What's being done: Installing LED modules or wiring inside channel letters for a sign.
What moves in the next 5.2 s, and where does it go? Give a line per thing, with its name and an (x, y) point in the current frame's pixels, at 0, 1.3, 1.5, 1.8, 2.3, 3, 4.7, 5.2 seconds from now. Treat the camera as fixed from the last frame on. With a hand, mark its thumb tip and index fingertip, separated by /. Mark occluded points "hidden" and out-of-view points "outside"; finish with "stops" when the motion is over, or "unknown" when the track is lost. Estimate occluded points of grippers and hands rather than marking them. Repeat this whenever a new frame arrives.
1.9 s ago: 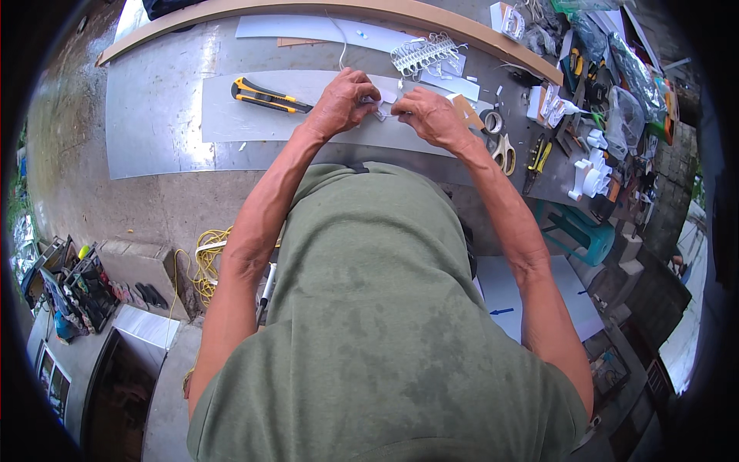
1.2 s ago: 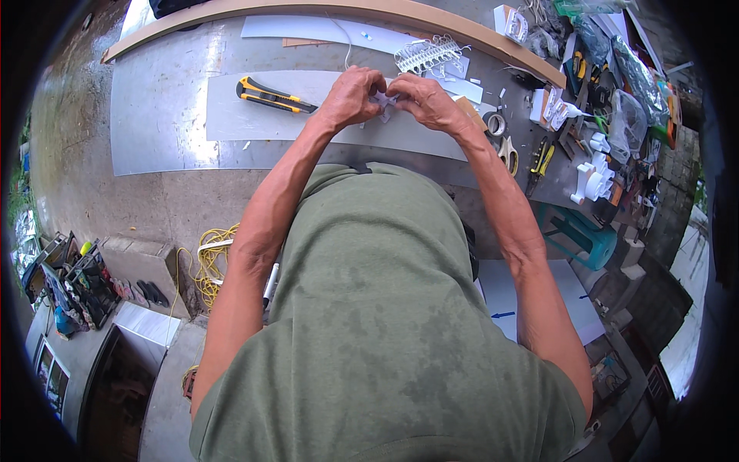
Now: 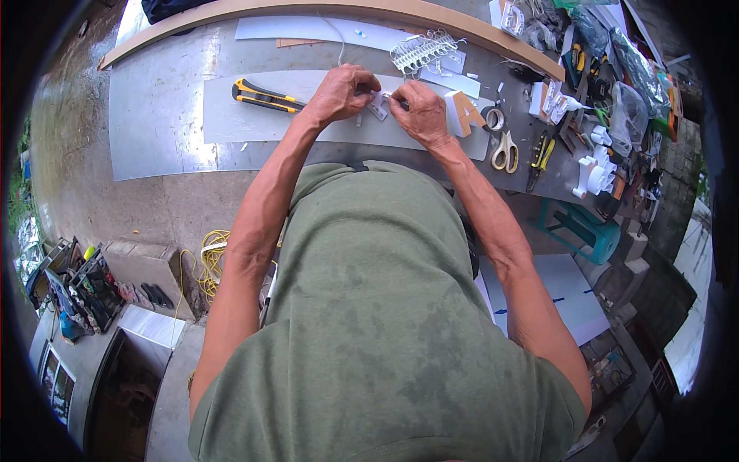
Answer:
short white LED module strip: (383, 96) (384, 95) (383, 94) (383, 95) (381, 96) (371, 104) (378, 92) (379, 85)
left hand: (373, 98)/(376, 87) (373, 94)/(373, 89) (372, 94)/(372, 88) (373, 95)/(373, 89) (370, 85)/(366, 85) (370, 103)/(371, 111) (384, 99)/(379, 94) (380, 85)/(382, 91)
right hand: (391, 101)/(399, 100) (394, 99)/(395, 92) (391, 100)/(393, 95) (389, 101)/(393, 97) (389, 101)/(394, 98) (384, 113)/(382, 108) (496, 133)/(502, 129) (495, 155)/(491, 149)

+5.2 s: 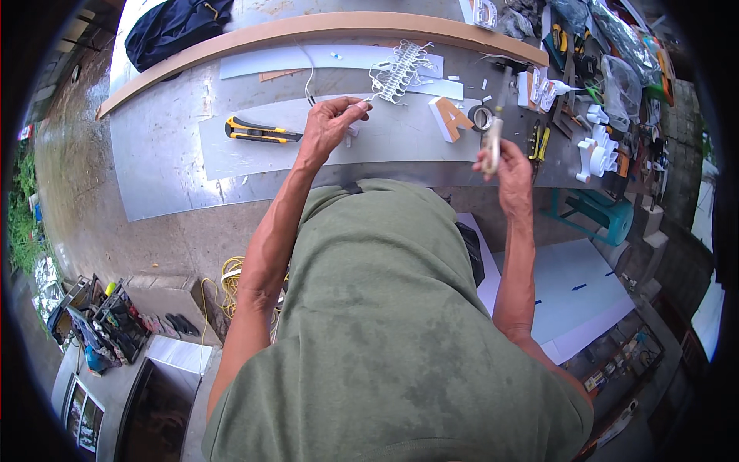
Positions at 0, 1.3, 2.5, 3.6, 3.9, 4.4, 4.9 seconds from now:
cream-handled scissors: (494, 136) (392, 131) (411, 127) stops
short white LED module strip: (363, 104) (360, 106) (342, 144) (342, 141) (344, 140) (346, 138) (333, 131)
left hand: (363, 104)/(367, 108) (361, 109)/(363, 111) (333, 143)/(343, 150) (349, 152)/(352, 151) (348, 149)/(352, 150) (342, 135)/(347, 136) (340, 135)/(344, 137)
right hand: (488, 154)/(483, 149) (391, 151)/(395, 149) (369, 156)/(365, 147) (344, 144)/(347, 142) (351, 139)/(351, 138) (348, 151)/(355, 132) (371, 127)/(372, 115)

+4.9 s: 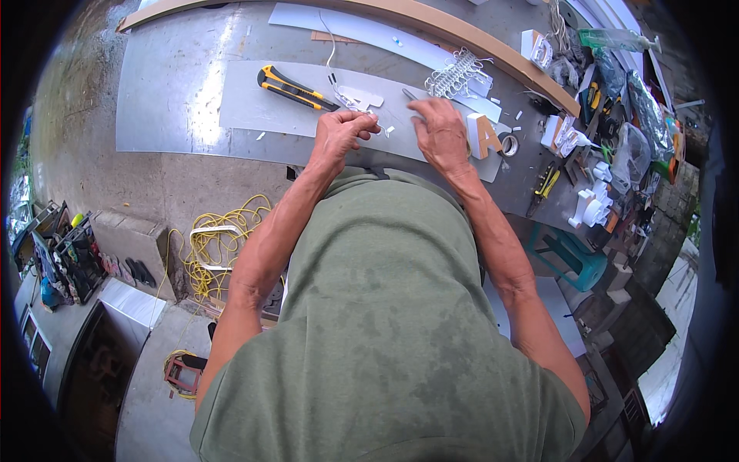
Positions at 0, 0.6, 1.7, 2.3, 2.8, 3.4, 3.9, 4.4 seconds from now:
left hand: (374, 118)/(375, 121) (367, 121)/(353, 123) (363, 106)/(362, 100) (363, 104)/(362, 99) (364, 105)/(362, 99) (363, 104)/(363, 100) (363, 105)/(363, 99) (331, 86)/(336, 69)
right hand: (406, 120)/(411, 109) (385, 125)/(389, 121) (378, 112)/(381, 107) (382, 112)/(384, 106) (380, 112)/(383, 109) (380, 108)/(383, 105) (372, 101)/(382, 100) (369, 103)/(383, 102)

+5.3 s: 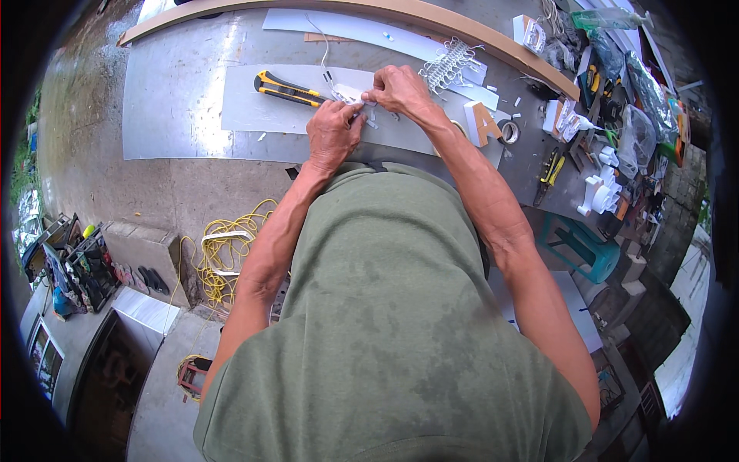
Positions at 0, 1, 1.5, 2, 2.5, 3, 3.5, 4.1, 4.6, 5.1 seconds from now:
short white LED module strip: (359, 103) (355, 107) (362, 103) (370, 104) (379, 106) (381, 100) (383, 102) (381, 108) stops
white letter A backing: (354, 99) (354, 99) (360, 103) (361, 108) (363, 103) (367, 115) stops
left hand: (364, 119)/(360, 104) (357, 120)/(357, 110) (353, 120)/(354, 109) (361, 118)/(355, 97) (365, 121)/(375, 102) (382, 102)/(377, 95) (384, 106)/(381, 99) (378, 105)/(378, 101) (380, 106)/(376, 104) (347, 77)/(355, 55)
right hand: (363, 100)/(379, 96) (357, 105)/(380, 96) (365, 96)/(378, 90) (398, 121)/(404, 113) (395, 107)/(395, 100) (386, 96)/(384, 95) (388, 100)/(385, 99) (388, 102)/(385, 102) (385, 108)/(384, 107) (392, 102)/(392, 103)

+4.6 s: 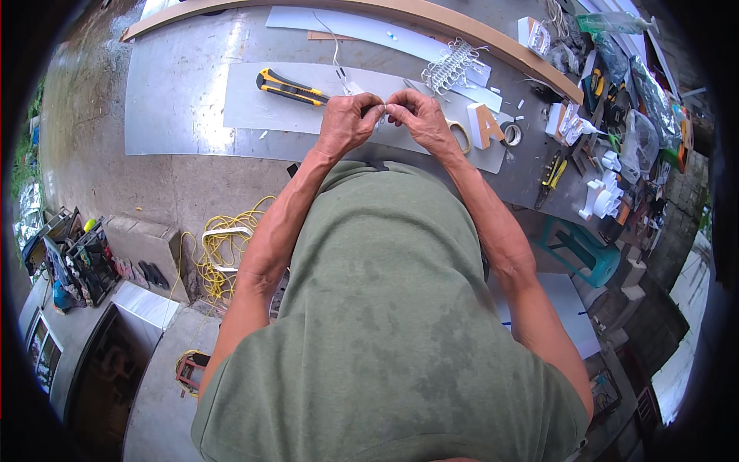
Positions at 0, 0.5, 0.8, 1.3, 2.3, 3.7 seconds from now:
short white LED module strip: (383, 109) (379, 110) (379, 101) (368, 93) (374, 91) (377, 99)
left hand: (382, 106)/(379, 103) (350, 75)/(358, 54) (352, 107)/(353, 86) (363, 98)/(364, 83) (371, 96)/(369, 87) (363, 96)/(368, 89)
right hand: (388, 107)/(387, 106) (394, 101)/(394, 102) (388, 88)/(388, 88) (372, 91)/(370, 83) (378, 91)/(381, 79) (387, 106)/(386, 100)

